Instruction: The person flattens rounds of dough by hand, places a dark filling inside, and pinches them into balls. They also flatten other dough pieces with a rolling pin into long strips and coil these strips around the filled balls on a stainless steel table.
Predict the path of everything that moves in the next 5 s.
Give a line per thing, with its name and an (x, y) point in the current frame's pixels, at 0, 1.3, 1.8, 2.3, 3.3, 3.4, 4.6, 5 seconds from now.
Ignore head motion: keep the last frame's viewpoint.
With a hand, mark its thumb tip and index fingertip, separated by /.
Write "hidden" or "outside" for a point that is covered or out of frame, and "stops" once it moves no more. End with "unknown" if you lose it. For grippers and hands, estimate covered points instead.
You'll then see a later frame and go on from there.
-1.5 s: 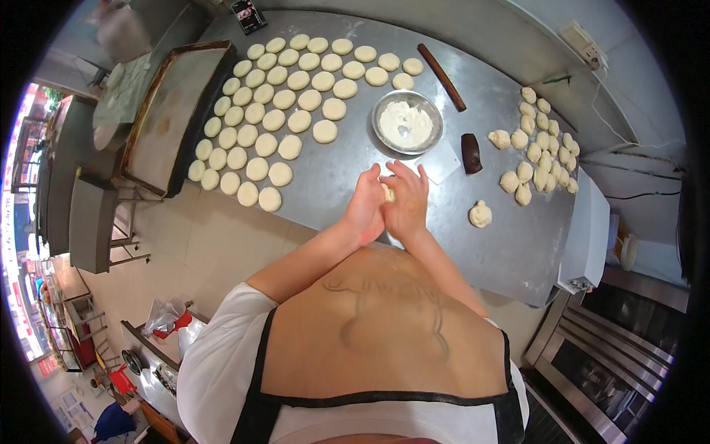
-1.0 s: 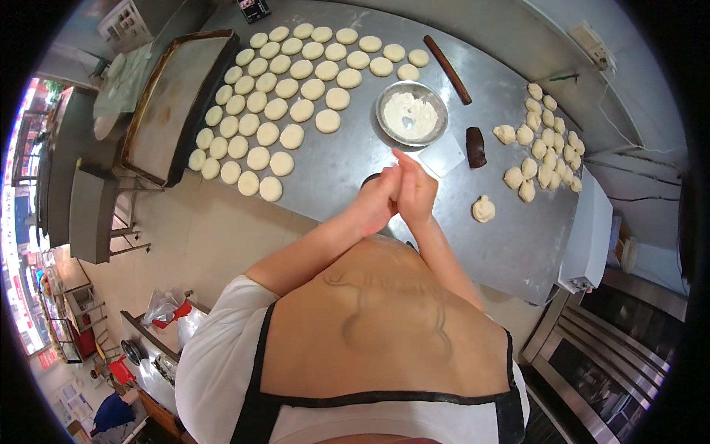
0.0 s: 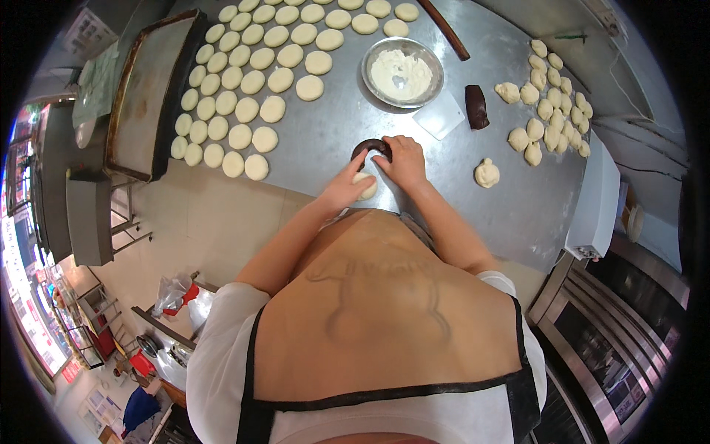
round white dough piece: (365, 185) (367, 162) (380, 163) (377, 149) (377, 159) (372, 157) (389, 131) (385, 146)
small piece of dark filling: hidden (420, 156) (405, 154) (386, 150) (374, 172) (372, 177) hidden hidden
left hand: (372, 177)/(362, 152) (367, 148)/(378, 150) (378, 146)/(395, 151) (384, 143)/(391, 134) (379, 158)/(391, 143) (381, 160)/(392, 143) (393, 133)/(396, 115) (373, 124)/(396, 124)
right hand: (380, 156)/(386, 142) (433, 133)/(422, 140) (415, 142)/(411, 135) (389, 161)/(393, 151) (378, 150)/(366, 142) (374, 152)/(366, 144) (410, 124)/(385, 121) (386, 137)/(377, 122)

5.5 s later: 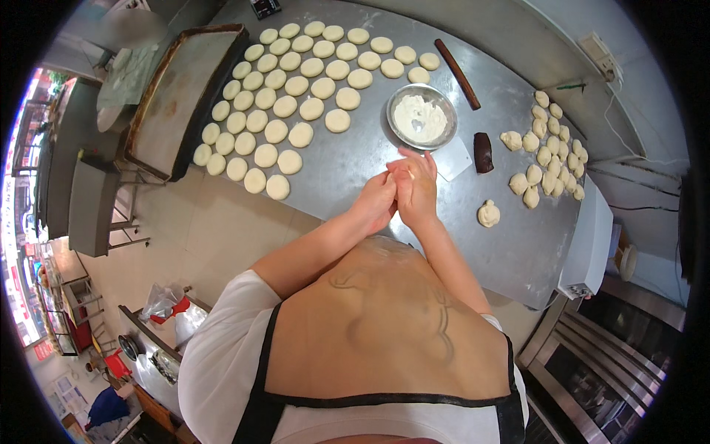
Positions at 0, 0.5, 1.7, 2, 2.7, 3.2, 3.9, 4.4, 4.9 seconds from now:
round white dough piece: (408, 175) hidden (323, 190) (326, 192) (331, 195) (331, 195) (326, 146) stops
round white dough piece: (488, 214) (488, 214) (488, 214) (488, 214) (488, 214) (488, 214) (487, 211) (418, 180) (424, 181)
left hand: (399, 168)/(410, 172) (361, 164)/(385, 165) (348, 166)/(338, 138) (348, 163)/(330, 137) (336, 200)/(325, 199) (343, 169)/(332, 156) (329, 148)/(323, 148) (380, 169)/(391, 172) (418, 180)/(429, 172)
right hand: (395, 175)/(393, 162) (371, 177)/(364, 168) (406, 199)/(410, 183) (400, 199)/(403, 187) (392, 200)/(395, 191) (405, 205)/(408, 198) (489, 212)/(503, 220) (420, 177)/(426, 168) (429, 171)/(421, 162)

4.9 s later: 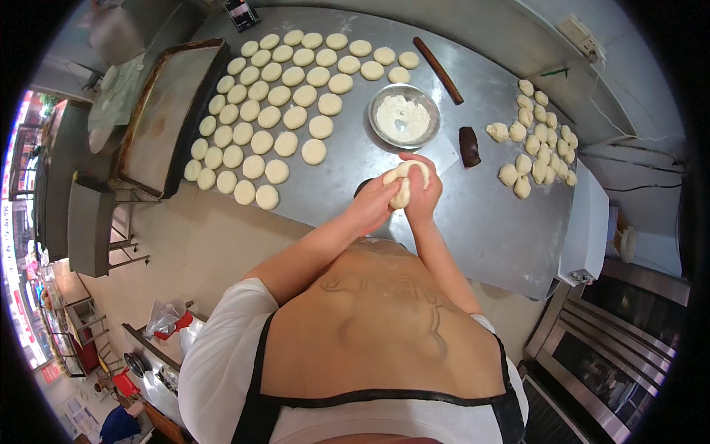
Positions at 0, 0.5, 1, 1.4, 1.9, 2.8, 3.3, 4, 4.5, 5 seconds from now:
round white dough piece: (405, 181) (397, 176) (396, 181) (386, 183) (372, 186) (373, 207) (371, 203) (368, 196) (379, 197) (380, 187)
small piece of dark filling: hidden hidden hidden hidden hidden hidden hidden (413, 183) (429, 182) (382, 188)
left hand: (401, 180)/(412, 171) (390, 166)/(406, 161) (393, 172)/(404, 162) (384, 172)/(392, 162) (357, 159)/(390, 164) (377, 214)/(366, 181) (369, 220)/(372, 187) (367, 181)/(375, 182) (377, 186)/(386, 190) (377, 179)/(389, 179)
right hand: (411, 170)/(404, 162) (403, 167)/(399, 151) (412, 167)/(396, 152) (393, 182)/(388, 179) (377, 178)/(370, 155) (375, 194)/(377, 178) (383, 195)/(389, 197) (419, 166)/(412, 183) (437, 169)/(427, 177) (389, 196)/(391, 180)

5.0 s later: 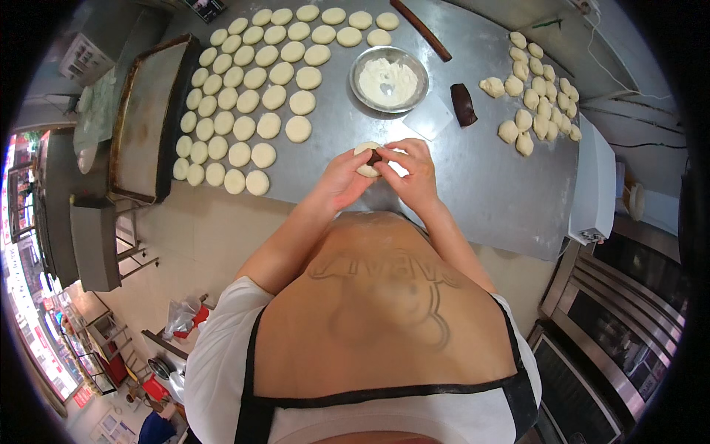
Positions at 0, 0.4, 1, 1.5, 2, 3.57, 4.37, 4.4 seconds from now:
round white dough piece: (367, 159) (343, 182) (362, 162) (374, 128) (368, 156) (384, 81) (367, 160) (364, 162)
small piece of dark filling: (374, 158) (346, 180) (364, 167) (374, 134) hidden hidden hidden hidden
left hand: (367, 148)/(381, 147) (345, 175)/(353, 170) (367, 156)/(378, 147) (375, 141)/(376, 119) (358, 141)/(362, 123) (343, 132)/(361, 137) (361, 138)/(377, 136) (358, 138)/(374, 136)
right hand: (381, 165)/(382, 149) (365, 162)/(362, 161) (364, 152)/(354, 144) (383, 130)/(375, 109) (370, 144)/(361, 145) (389, 72)/(387, 70) (367, 140)/(357, 136) (366, 140)/(355, 136)

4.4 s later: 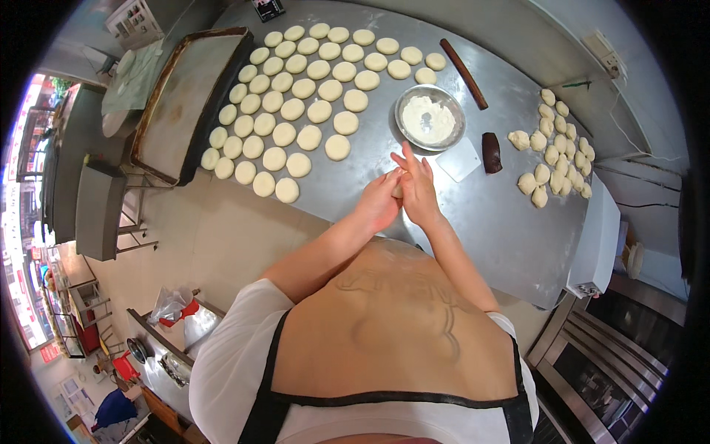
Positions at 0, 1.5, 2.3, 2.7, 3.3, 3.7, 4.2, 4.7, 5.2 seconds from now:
round white dough piece: (397, 191) (334, 198) (334, 192) (336, 188) (334, 187) (327, 175) stops
left hand: (395, 168)/(410, 169) (351, 169)/(336, 142) (344, 200)/(329, 192) (338, 174)/(329, 174) (339, 195)/(326, 185) (328, 175)/(313, 172) (326, 180)/(314, 170) (355, 198)/(350, 184) (392, 203)/(392, 187)
right hand: (404, 171)/(393, 165) (427, 189)/(429, 175) (416, 191)/(418, 184) (420, 200)/(422, 194) (415, 205)/(417, 199) (421, 208)/(422, 205) (508, 185)/(515, 183) (494, 168)/(499, 172) (469, 191)/(480, 186)

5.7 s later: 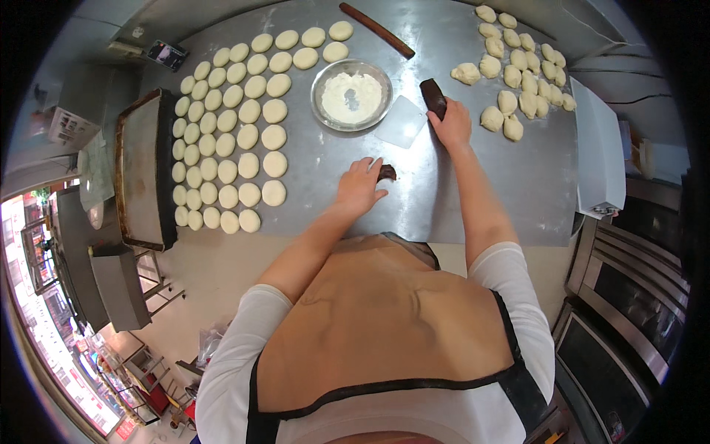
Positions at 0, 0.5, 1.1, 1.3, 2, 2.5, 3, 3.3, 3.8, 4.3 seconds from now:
block of dark filling: (434, 99) (444, 109) stops
white plastic dough scraper: (401, 122) (401, 122) (401, 122) (393, 133) (522, 138) (513, 114) (513, 137) (471, 28) (446, 48) (474, 56)
rough lump of dough: (491, 119) (491, 119) (491, 119) (491, 119) (491, 119) (485, 119) (485, 149) stops
rough lump of dough: (513, 128) (513, 128) (513, 128) (513, 128) (513, 128) (500, 125) (501, 168) stops
rough lump of dough: (507, 102) (507, 102) (507, 102) (507, 102) (507, 102) (498, 102) (476, 119) (503, 148) stops
rough lump of dough: (490, 67) (490, 67) (490, 67) (490, 67) (490, 67) (490, 67) (490, 67) (490, 67) (490, 67) (495, 84)
left hand: (382, 187)/(380, 164) (385, 199)/(385, 177) (372, 225)/(366, 208) (372, 228)/(368, 212) (398, 195)/(397, 187) (468, 197)/(466, 188) (468, 199)/(464, 187) (465, 205)/(459, 195) (459, 203)/(454, 194) (465, 201)/(461, 192)
right hand: (432, 113)/(447, 99) (445, 123)/(455, 105) (402, 126)/(392, 113) (384, 131)/(374, 122) (523, 142)/(527, 146) (509, 115)/(513, 119) (504, 132)/(501, 128) (464, 24)/(465, 24) (442, 49)/(433, 44) (465, 58)/(459, 53)

